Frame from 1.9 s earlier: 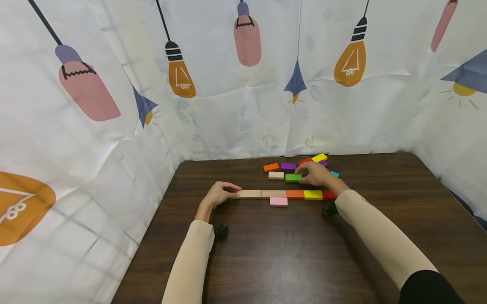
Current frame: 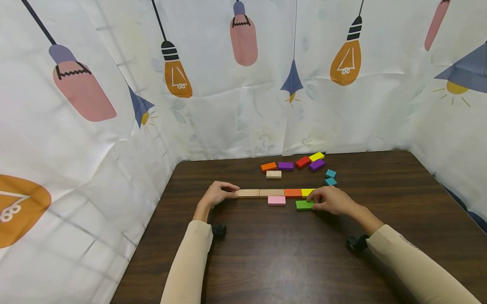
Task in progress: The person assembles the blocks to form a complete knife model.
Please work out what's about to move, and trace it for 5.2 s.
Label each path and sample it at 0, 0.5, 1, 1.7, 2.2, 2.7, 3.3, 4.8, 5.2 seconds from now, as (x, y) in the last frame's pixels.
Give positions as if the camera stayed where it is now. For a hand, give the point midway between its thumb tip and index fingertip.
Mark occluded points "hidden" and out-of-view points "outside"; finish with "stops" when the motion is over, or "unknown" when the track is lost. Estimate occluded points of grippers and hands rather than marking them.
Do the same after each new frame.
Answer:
green rectangular block: (305, 205) (303, 203) (298, 202) (295, 200) stops
right hand: (304, 206) (302, 205) (297, 204) stops

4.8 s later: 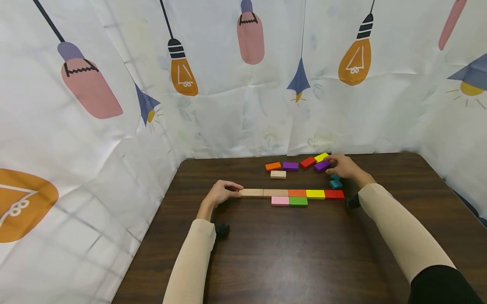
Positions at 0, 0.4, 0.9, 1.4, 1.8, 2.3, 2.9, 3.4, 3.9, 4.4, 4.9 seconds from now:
purple rectangular block: (322, 165) (320, 167) (312, 173) (310, 173) (309, 175) (314, 179) (326, 202) (325, 205) (323, 205) (320, 204) (318, 202)
right hand: (320, 166) (318, 168) (311, 174) (309, 175) (308, 177) (314, 181) (326, 205) (325, 206) (323, 207) (319, 206) (318, 204)

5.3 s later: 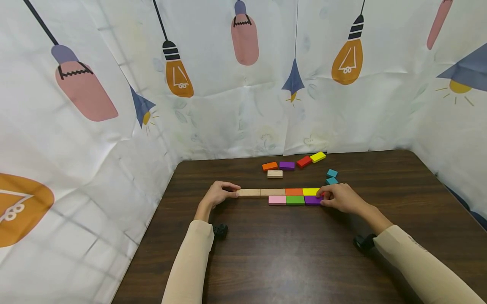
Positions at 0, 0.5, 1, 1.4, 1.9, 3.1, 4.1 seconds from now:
yellow rectangular block: (318, 156) (318, 156) (318, 156) (317, 157) (318, 157) (315, 163) (296, 209)
right hand: (313, 202) (313, 202) (306, 178) (312, 160) (315, 160) (315, 166) (296, 211)

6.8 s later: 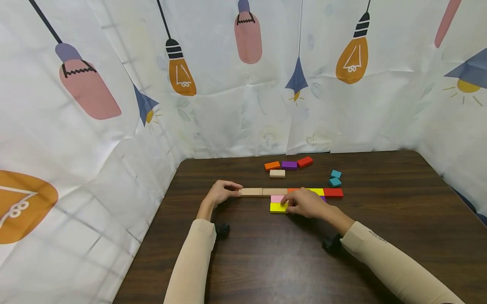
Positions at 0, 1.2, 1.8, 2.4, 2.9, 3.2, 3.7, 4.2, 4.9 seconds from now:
short natural wood block: (278, 173) (278, 173) (279, 177) (282, 181) (299, 191) (306, 199) (307, 210) (306, 211) (301, 208)
right hand: (278, 210) (275, 175) (277, 179) (281, 183) (299, 195) (307, 202) (307, 214) (306, 213) (299, 212)

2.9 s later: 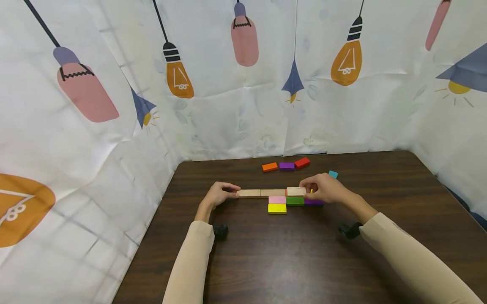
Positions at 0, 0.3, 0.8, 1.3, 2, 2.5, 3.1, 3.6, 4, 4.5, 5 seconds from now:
short natural wood block: (296, 192) (303, 199) (304, 211) (303, 212) (298, 209) stops
right hand: (296, 195) (304, 202) (305, 214) (304, 214) (296, 213) (293, 212) (293, 213) (294, 204) (299, 178) (299, 164) (298, 163)

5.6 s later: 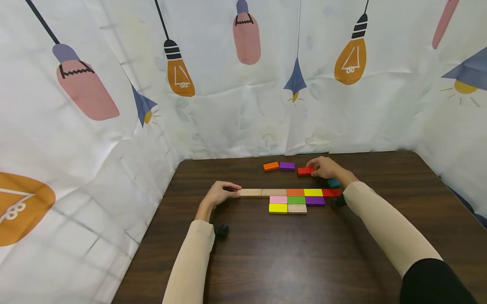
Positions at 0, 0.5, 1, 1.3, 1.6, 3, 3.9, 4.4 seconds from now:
red rectangular block: (306, 171) (310, 175) (317, 197) (323, 204) (327, 211) (322, 209) (316, 209) (316, 209)
right hand: (303, 171) (307, 177) (317, 199) (323, 207) (325, 214) (322, 212) (318, 211) (317, 211)

